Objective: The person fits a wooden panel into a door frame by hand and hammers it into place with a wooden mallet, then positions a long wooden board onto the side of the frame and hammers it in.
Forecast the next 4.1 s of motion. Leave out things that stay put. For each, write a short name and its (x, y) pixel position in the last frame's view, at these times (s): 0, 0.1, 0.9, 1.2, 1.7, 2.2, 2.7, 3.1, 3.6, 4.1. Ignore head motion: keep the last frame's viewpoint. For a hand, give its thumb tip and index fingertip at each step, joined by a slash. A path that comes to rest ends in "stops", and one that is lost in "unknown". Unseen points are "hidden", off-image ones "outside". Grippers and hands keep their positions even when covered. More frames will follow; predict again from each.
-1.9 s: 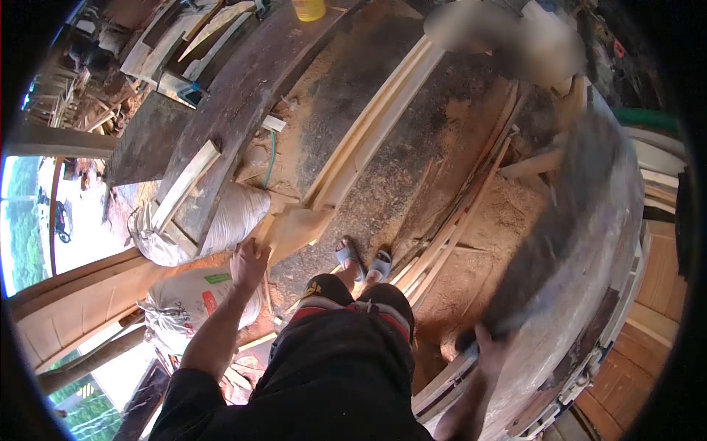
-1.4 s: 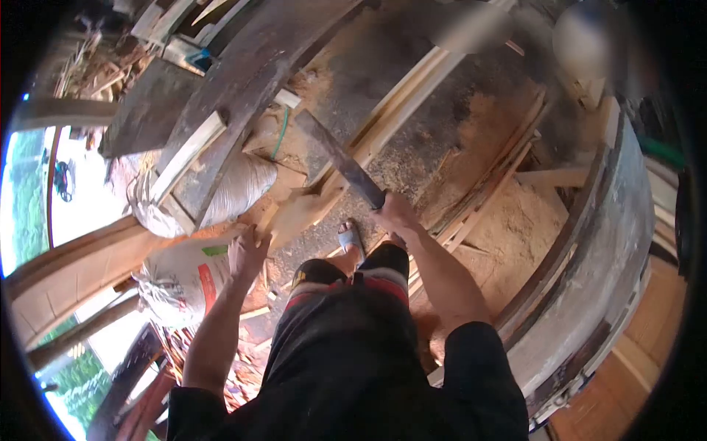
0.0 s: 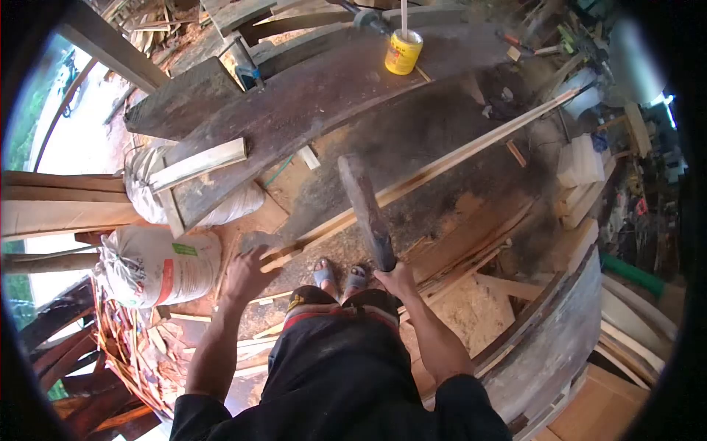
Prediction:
dark wooden club mallet: (368, 215) (387, 196) (474, 177) (427, 175) (456, 171) (564, 112) (534, 138) (530, 119) (527, 145) (539, 123)
wooden panelled door frame: (425, 176) (422, 169) (407, 162) (398, 171) (422, 166) (472, 141) (490, 137) (486, 140) (495, 144) (505, 139)
left hand: (279, 271)/(268, 254) (301, 260)/(289, 247) (339, 203)/(335, 211) (339, 200)/(334, 207) (340, 203)/(334, 209) (436, 176)/(424, 158) (447, 169)/(439, 158) (448, 169)/(443, 158) (483, 156)/(474, 143) (499, 141)/(491, 130)
right hand: (377, 271)/(386, 267) (387, 261)/(397, 258) (443, 224)/(456, 212) (429, 218)/(442, 207) (448, 203)/(464, 200) (528, 143)/(548, 146) (525, 154)/(534, 159) (526, 143)/(537, 146) (526, 173)/(534, 174) (540, 150)/(544, 150)

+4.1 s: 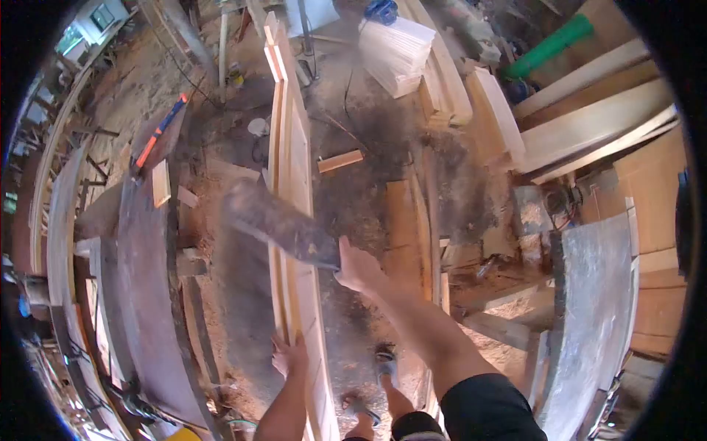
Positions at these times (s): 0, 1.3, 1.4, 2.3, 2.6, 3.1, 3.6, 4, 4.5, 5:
dark wooden club mallet: (289, 228) (261, 272) (282, 281) (449, 303) (442, 311) (449, 375) (447, 427) outside outside outside
wooden panelled door frame: (300, 303) (283, 249) (280, 253) (282, 242) (276, 249) (278, 278) (290, 340) (302, 367) (318, 411) (321, 431)
left hand: (300, 335)/(279, 336) (264, 329)/(246, 322) (260, 333)/(240, 324) (276, 321)/(251, 316) (262, 331)/(240, 323) (265, 378)/(241, 373) outside outside outside outside
right hand: (341, 271)/(346, 247) (308, 297)/(306, 282) (336, 312)/(334, 296) (458, 326)/(467, 325) (452, 334)/(460, 333) (449, 400)/(454, 399) outside outside outside outside

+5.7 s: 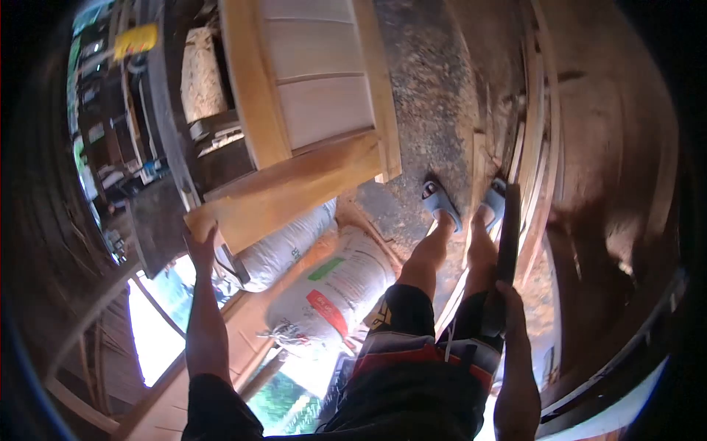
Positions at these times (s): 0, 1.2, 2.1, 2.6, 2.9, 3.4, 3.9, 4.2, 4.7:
dark wooden club mallet: (507, 248) (235, 105) (184, 96) (200, 100) (281, 137) (474, 130) (463, 109) stops
wooden panelled door frame: (309, 50) (287, 111) (292, 103) (291, 100) (291, 105) (309, 92) (313, 62) (320, 68) (316, 78)
left hand: (215, 227)/(188, 220) (224, 239)/(216, 239) (224, 238)/(217, 245) (230, 242)/(218, 241) (212, 246)/(199, 237) (201, 225)/(192, 226) (184, 230)/(164, 234) (184, 224)/(167, 233) (180, 223)/(162, 234)
right hand: (501, 282)/(495, 290) (266, 130)/(267, 102) (202, 132)/(187, 91) (241, 150)/(242, 113) (334, 197)/(332, 154) (482, 174)/(499, 153) (470, 140)/(482, 118) stops

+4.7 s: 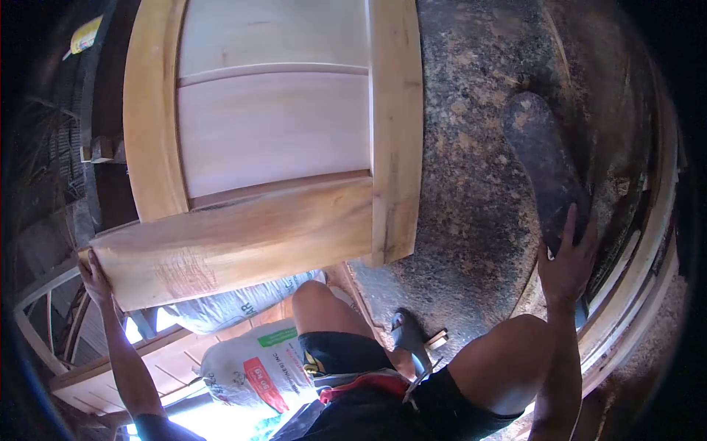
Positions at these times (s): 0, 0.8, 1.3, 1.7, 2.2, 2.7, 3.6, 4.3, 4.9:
dark wooden club mallet: (549, 174) (548, 182) (549, 172) (555, 171) (563, 170) (658, 211) hidden outside hidden
wooden panelled door frame: (271, 72) (276, 96) (251, 164) (175, 191) (84, 240) outside stops
short pale wooden block: (138, 256) (138, 256) (138, 256) (138, 256) (138, 256) (138, 256) (86, 139) (341, 71) (357, 75)

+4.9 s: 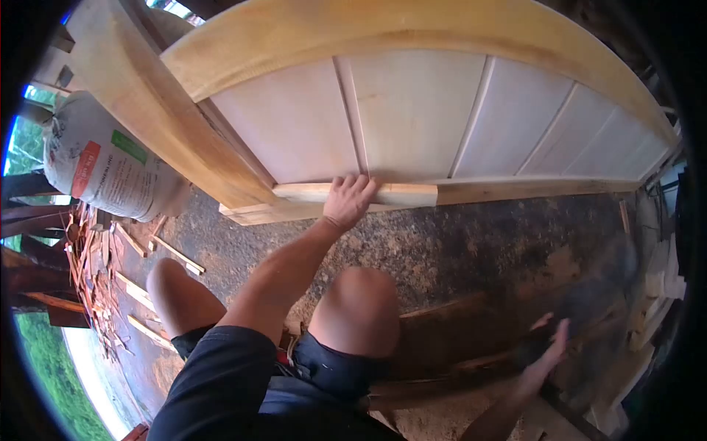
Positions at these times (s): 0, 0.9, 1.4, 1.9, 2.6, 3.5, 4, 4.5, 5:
dark wooden club mallet: (585, 300) (542, 302) (475, 281) (471, 286) (500, 270) (450, 278) (343, 239) (199, 182) (116, 212)
short pale wooden block: (356, 194) (352, 192) (352, 192) (358, 258) (354, 186) (352, 193) (344, 238) (285, 258) (261, 255)
left hand: (366, 197)/(376, 181) (363, 196)/(368, 183) (367, 200)/(370, 189) (372, 267)/(373, 252) (367, 193)/(366, 183) (366, 201)/(368, 189) (337, 251)/(341, 231) (279, 289)/(287, 271) (248, 291)/(259, 271)
right hand: (562, 320)/(552, 315) (527, 330)/(514, 327) (466, 330)/(456, 332) (450, 337)/(437, 333) (492, 298)/(477, 297) (443, 319)/(433, 320) (430, 338)/(436, 331) (182, 288)/(171, 181) (107, 213)/(105, 195)

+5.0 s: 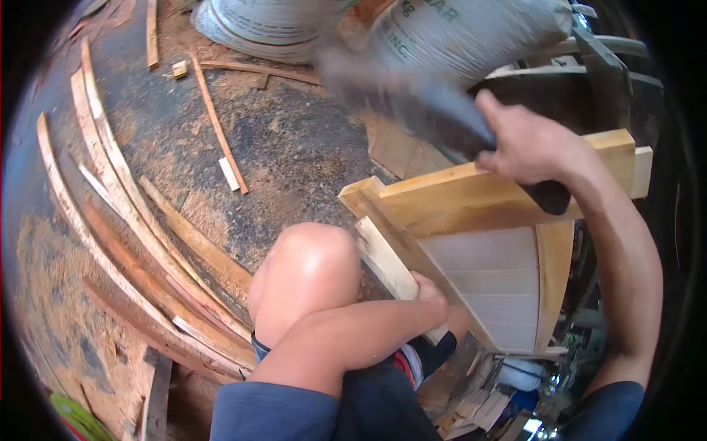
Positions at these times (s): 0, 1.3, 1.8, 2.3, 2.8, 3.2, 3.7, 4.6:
dark wooden club mallet: (431, 110) (518, 345) (588, 348) (609, 359) (604, 352) (574, 331) (566, 379) (561, 358)
wooden panelled door frame: (497, 292) (497, 292) (529, 296) (527, 305) (523, 309) (521, 310) (525, 329) (513, 321)
short pale wooden block: (400, 278) (350, 246) stops
left hand: (415, 317)/(418, 302) (380, 275)/(395, 257) (624, 162)/(598, 124) (632, 195)/(608, 162) (637, 222)/(613, 176) (633, 207)/(613, 170) (625, 245)/(635, 218) (557, 318)/(565, 298)
right hand: (493, 162)/(490, 118) (490, 378)/(493, 374) (562, 389)/(564, 373) (611, 357)/(610, 347) (597, 363)/(599, 353) (558, 359)/(573, 342) (563, 376)/(574, 365) (546, 375)/(554, 373)

